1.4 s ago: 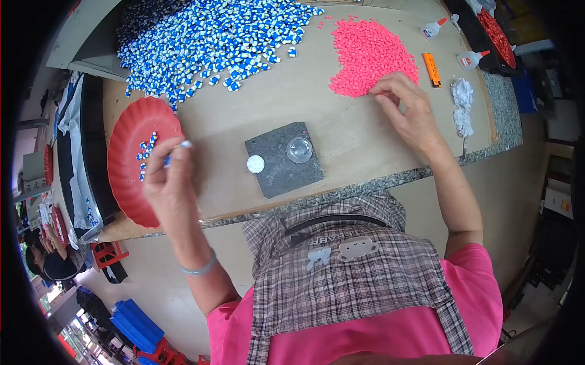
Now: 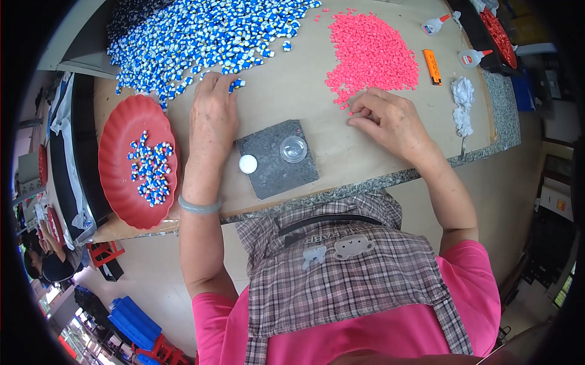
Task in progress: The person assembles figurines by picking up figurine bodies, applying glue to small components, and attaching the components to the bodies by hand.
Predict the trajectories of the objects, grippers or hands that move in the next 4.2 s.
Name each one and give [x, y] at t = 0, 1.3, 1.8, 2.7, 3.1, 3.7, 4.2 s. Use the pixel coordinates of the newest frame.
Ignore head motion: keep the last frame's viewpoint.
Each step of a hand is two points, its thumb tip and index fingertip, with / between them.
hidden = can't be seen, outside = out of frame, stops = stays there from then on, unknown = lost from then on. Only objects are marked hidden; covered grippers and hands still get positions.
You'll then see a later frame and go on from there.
blue and white figurine body: hidden [241, 127] [251, 138] [289, 143] [292, 144] [170, 144] hidden
tiny pink component: hidden [316, 139] [308, 145] [295, 145] hidden hidden hidden
left hand: [230, 93]/[235, 78] [232, 133]/[241, 115] [245, 146]/[250, 128] [286, 150]/[283, 132] [291, 151]/[288, 136] [158, 153]/[163, 132] [239, 93]/[237, 83]
right hand: [361, 116]/[361, 110] [321, 138]/[316, 135] [310, 141]/[317, 126] [299, 140]/[311, 121] [302, 142]/[313, 119] [357, 104]/[354, 100] [355, 116]/[361, 113]

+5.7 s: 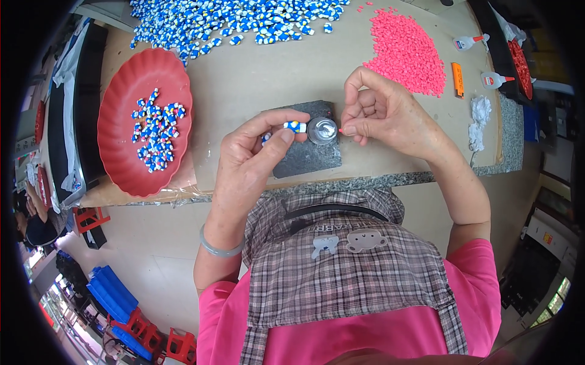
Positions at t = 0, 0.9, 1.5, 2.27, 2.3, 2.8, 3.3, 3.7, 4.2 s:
red scalloped plastic plate: [145, 122] [145, 122] [145, 122] [145, 122] [145, 122] [145, 122] [159, 116] [102, 128] [39, 124]
blue and white figurine body: [266, 139] [288, 141] hidden hidden hidden hidden hidden hidden hidden
blue and white figurine body: [294, 127] [323, 129] [323, 129] hidden hidden hidden hidden hidden hidden
left hand: [289, 132]/[301, 115] [322, 136]/[322, 120] [323, 135]/[323, 121] [219, 141]/[206, 104] [258, 148]/[244, 101] [304, 174]/[296, 106] [135, 172]/[132, 163] [82, 213]/[77, 189] [41, 147]/[44, 145]
right hand: [343, 125]/[352, 107] [341, 126]/[358, 106] [338, 123]/[357, 107] [388, 105]/[386, 99] [388, 105]/[387, 99] [395, 106]/[397, 103] [399, 104]/[401, 103] stops

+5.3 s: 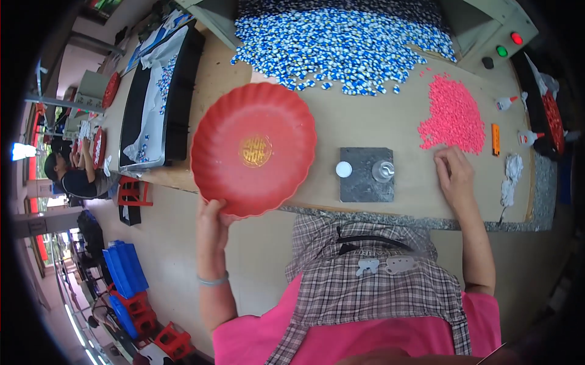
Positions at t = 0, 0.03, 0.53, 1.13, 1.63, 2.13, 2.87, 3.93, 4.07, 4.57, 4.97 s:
red scalloped plastic plate: [254, 150] [257, 152] [249, 133] stops
dark gray square slab: [367, 174] [367, 174] [367, 174] [367, 174] [374, 177] [413, 197] [421, 195] stops
small clear glue cup: [383, 171] [383, 171] [383, 171] [383, 171] [380, 171] [418, 192] [427, 193] stops
blue and white figurine body: hidden hidden hidden hidden hidden hidden hidden [395, 135] [395, 143] [397, 167] [407, 184]
left hand: [221, 200]/[213, 172] [225, 201]/[217, 175] [217, 190]/[192, 177] [369, 115]/[376, 100] [353, 207]/[379, 146] [385, 219]/[417, 168] [394, 181]/[404, 134] [393, 131]/[399, 128] [393, 141]/[401, 136] [395, 168]/[402, 159] [406, 189]/[411, 174]
right hand: [440, 159]/[443, 159] [441, 160]/[443, 159] [449, 164]/[448, 158] [440, 170]/[445, 166] [448, 164]/[451, 163] [447, 161]/[449, 160] [449, 164]/[448, 162] [441, 196]/[449, 188] [440, 198]/[449, 189] stops

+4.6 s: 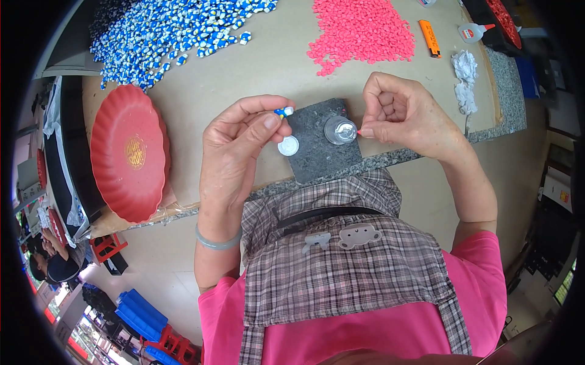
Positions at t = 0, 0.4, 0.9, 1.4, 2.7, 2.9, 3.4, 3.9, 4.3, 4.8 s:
blue and white figurine body: [283, 112] [305, 128] [333, 129] [341, 138] [250, 104] stops
blue and white figurine body: hidden hidden hidden hidden hidden hidden [268, 79] [285, 106] [330, 118] [340, 125]
tiny pink component: [359, 132] [355, 133] [349, 130] [348, 136] [246, 106] stops
tiny pink component: hidden hidden hidden hidden [339, 67] [366, 87] [364, 130] [356, 132] [359, 129] [346, 122]
left hand: [274, 117]/[282, 101] [302, 138]/[303, 115] [330, 140]/[329, 119] [336, 141]/[336, 130] [241, 41]/[250, 29] [245, 40]/[256, 29] [262, 80]/[269, 69] [284, 115]/[287, 94] [326, 132]/[325, 108] [335, 134]/[334, 119]
right hand: [362, 132]/[377, 116] [363, 131]/[378, 119] [355, 129]/[377, 111] [351, 133]/[371, 117] [355, 70]/[348, 70] [369, 85]/[357, 84] [367, 125]/[373, 112] [361, 131]/[369, 116] [363, 128]/[377, 110] [349, 128]/[362, 108]

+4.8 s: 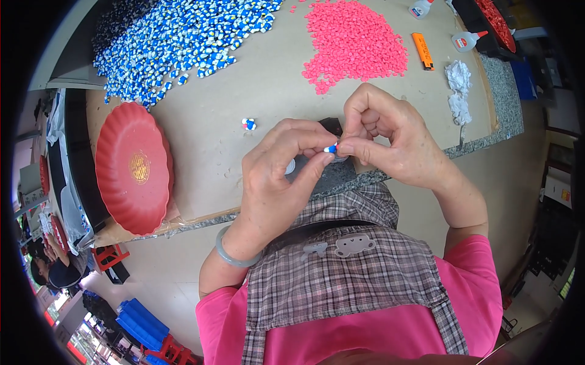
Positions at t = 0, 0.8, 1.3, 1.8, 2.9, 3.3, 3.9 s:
blue and white figurine body: [331, 149] [220, 141] [215, 142] stops
blue and white figurine body: hidden hidden hidden [233, 64] [278, 112] [288, 126] [325, 132]
tiny pink component: [336, 145] [219, 141] hidden hidden hidden hidden [211, 142]
tiny pink component: hidden hidden hidden [355, 101] [355, 139] [351, 149] [339, 134]
left hand: [328, 154]/[327, 140] [220, 143]/[220, 130] [221, 75]/[221, 61] [234, 66]/[231, 59] [267, 113]/[274, 95] [279, 134]/[285, 113] [320, 142]/[319, 122]
right hand: [341, 149]/[353, 130] [330, 95]/[324, 89] [341, 85]/[340, 81] [359, 96]/[352, 97] [359, 136]/[366, 120] [353, 148]/[363, 132] [346, 134]/[360, 116]

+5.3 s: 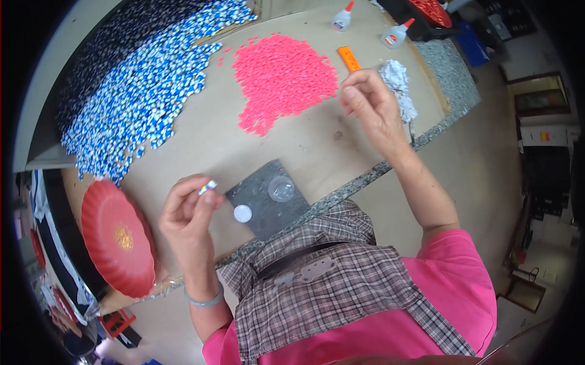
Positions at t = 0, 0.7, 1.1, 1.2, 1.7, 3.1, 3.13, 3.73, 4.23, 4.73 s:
blue and white figurine body: [207, 187] [198, 182] [193, 187] [190, 189] [196, 187] hidden hidden hidden [88, 322] [91, 303]
crumpled white tissue: [407, 109] [400, 107] [387, 105] [388, 100] [387, 96] [387, 96] [387, 96] hidden hidden hidden
slim metal hand tool: [411, 133] [411, 133] [411, 133] [411, 133] [406, 129] [101, 222] [92, 237] [68, 266] [60, 279] hidden
left hand: [210, 190]/[203, 175] [196, 188]/[193, 173] [191, 193]/[188, 178] [188, 195]/[186, 180] [194, 192]/[190, 179] [97, 246]/[105, 232] [89, 258]/[95, 244] [76, 317]/[83, 319] [81, 321]/[79, 316] [93, 308]/[83, 289]
right hand: [350, 86]/[348, 86] [401, 107]/[403, 100] [389, 91]/[390, 88] [397, 92]/[398, 91] [415, 120]/[412, 117] [160, 200]/[132, 186] [160, 200]/[128, 188] [247, 76]/[245, 78] [255, 76]/[251, 81] [304, 80]/[297, 80]

